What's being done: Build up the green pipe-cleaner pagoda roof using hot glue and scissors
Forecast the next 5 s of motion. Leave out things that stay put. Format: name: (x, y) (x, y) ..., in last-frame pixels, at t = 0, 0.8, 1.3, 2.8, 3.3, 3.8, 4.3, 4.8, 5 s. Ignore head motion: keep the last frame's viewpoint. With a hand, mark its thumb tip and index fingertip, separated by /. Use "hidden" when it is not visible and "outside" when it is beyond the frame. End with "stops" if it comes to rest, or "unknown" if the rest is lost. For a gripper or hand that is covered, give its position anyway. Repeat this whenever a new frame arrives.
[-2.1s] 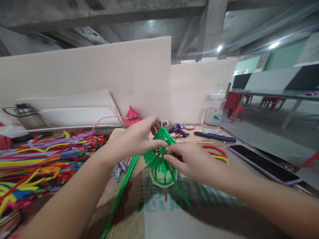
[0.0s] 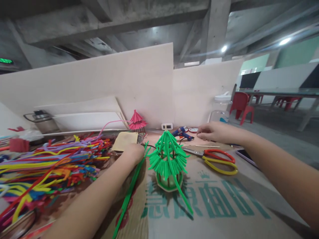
green pipe-cleaner pagoda: (168, 160) (168, 160) (168, 159) (176, 160) (176, 161) (177, 160) stops
small thread snips: (161, 171) (193, 176) (184, 127) (183, 132) (183, 129) (185, 124) (183, 132) stops
green pipe cleaner piece: (179, 189) (179, 189) (179, 190) (176, 190) (176, 190) (173, 191) (170, 190) stops
right hand: (196, 137)/(199, 140) (187, 155)/(161, 145) (189, 130)/(179, 124) (190, 134)/(181, 129) (193, 129)/(185, 130) (194, 125)/(187, 124) (190, 131)/(183, 130) (189, 131)/(182, 130) (191, 130)/(185, 130)

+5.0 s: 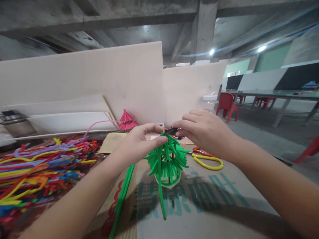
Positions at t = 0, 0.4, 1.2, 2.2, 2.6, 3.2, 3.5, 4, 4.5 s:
green pipe-cleaner pagoda: (167, 159) (167, 159) (164, 165) (165, 165) (164, 164) (166, 154) (166, 156) (166, 158) (165, 159)
green pipe cleaner piece: (160, 190) (161, 189) (183, 187) (184, 189) (180, 192) (165, 189) (163, 193) (164, 193) (164, 196)
left hand: (169, 137)/(165, 135) (166, 135)/(167, 132) (164, 136)/(164, 136) (166, 137)/(165, 135) (164, 137)/(162, 136) (159, 134)/(162, 132) (160, 135)/(162, 133) stops

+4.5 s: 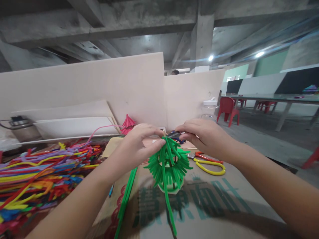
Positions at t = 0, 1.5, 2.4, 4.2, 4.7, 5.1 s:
green pipe-cleaner pagoda: (168, 164) (167, 170) (168, 174) (155, 166) (158, 168) (158, 167)
red and yellow scissors: (203, 163) (203, 163) (203, 163) hidden (215, 166) (214, 166)
green pipe cleaner piece: (167, 201) (171, 209) (184, 211) (168, 196) (172, 197) (172, 196)
left hand: (164, 141)/(165, 138) (165, 142)/(164, 142) (166, 145)/(167, 144) (158, 132)/(160, 138) (163, 134)/(164, 141) (162, 134)/(163, 140)

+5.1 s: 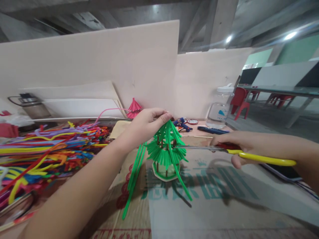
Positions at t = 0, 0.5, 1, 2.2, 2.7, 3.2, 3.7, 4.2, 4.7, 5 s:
green pipe-cleaner pagoda: (167, 149) (169, 151) (170, 151) (170, 148) (162, 143) (161, 143) (161, 144) (160, 143) (162, 143) (163, 144)
red and yellow scissors: (222, 153) (220, 154) (218, 155) (213, 154) (224, 134) (200, 147) (198, 146) (208, 147) stops
green pipe cleaner piece: (178, 176) (182, 178) (181, 181) (174, 190) (167, 179) (167, 179) (167, 179) (161, 182) (185, 131) (181, 134)
left hand: (174, 116)/(173, 124) (177, 117)/(176, 125) (180, 118)/(178, 126) (177, 116)/(176, 122) (168, 112)/(166, 118) (162, 112)/(162, 114) (164, 115)/(162, 117) (163, 112)/(161, 114) (163, 128)/(160, 128) (161, 132)/(158, 134)

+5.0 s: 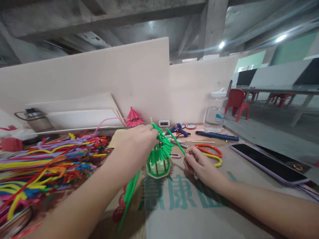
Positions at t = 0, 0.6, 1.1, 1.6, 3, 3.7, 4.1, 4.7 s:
green pipe-cleaner pagoda: (159, 152) (152, 153) (154, 153) (159, 156) (161, 156) (163, 158) (160, 159) (161, 159)
green pipe cleaner piece: (176, 141) (176, 142) (177, 150) (180, 160) (183, 153) hidden hidden hidden
left hand: (156, 140)/(153, 142) (130, 100)/(131, 117) (152, 120)/(149, 125) (158, 122)/(157, 128) (156, 127)/(154, 133) (159, 143)/(155, 146) (163, 128)/(165, 128) (161, 128)/(164, 130)
right hand: (184, 153)/(188, 159) (184, 153)/(187, 159) (187, 156)/(189, 159) (184, 157)/(186, 160) (186, 159)/(186, 161) (188, 163)/(188, 163) (187, 163)/(188, 164) (186, 160)/(185, 162)

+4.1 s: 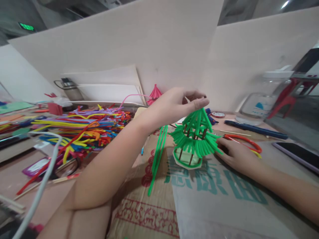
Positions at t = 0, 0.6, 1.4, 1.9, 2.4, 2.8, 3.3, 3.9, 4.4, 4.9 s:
green pipe cleaner piece: hidden hidden hidden hidden (215, 117) (221, 115) (217, 118) (216, 118) (222, 120) (229, 128)
left hand: (209, 102)/(207, 104) (207, 101)/(206, 105) (205, 99)/(203, 105) (205, 100)/(202, 104) (203, 99)/(196, 105) (202, 99)/(193, 105) (201, 97)/(194, 103) (200, 97)/(193, 103) (210, 96)/(204, 96) (227, 113)/(218, 121)
right hand: (214, 149)/(213, 149) (214, 145)/(211, 147) (213, 145)/(210, 147) (211, 148)/(212, 150) (223, 132)/(221, 135) (227, 132)/(227, 142) (226, 135)/(227, 144) (223, 135)/(226, 144) (231, 145)/(232, 154) (234, 141)/(225, 137)

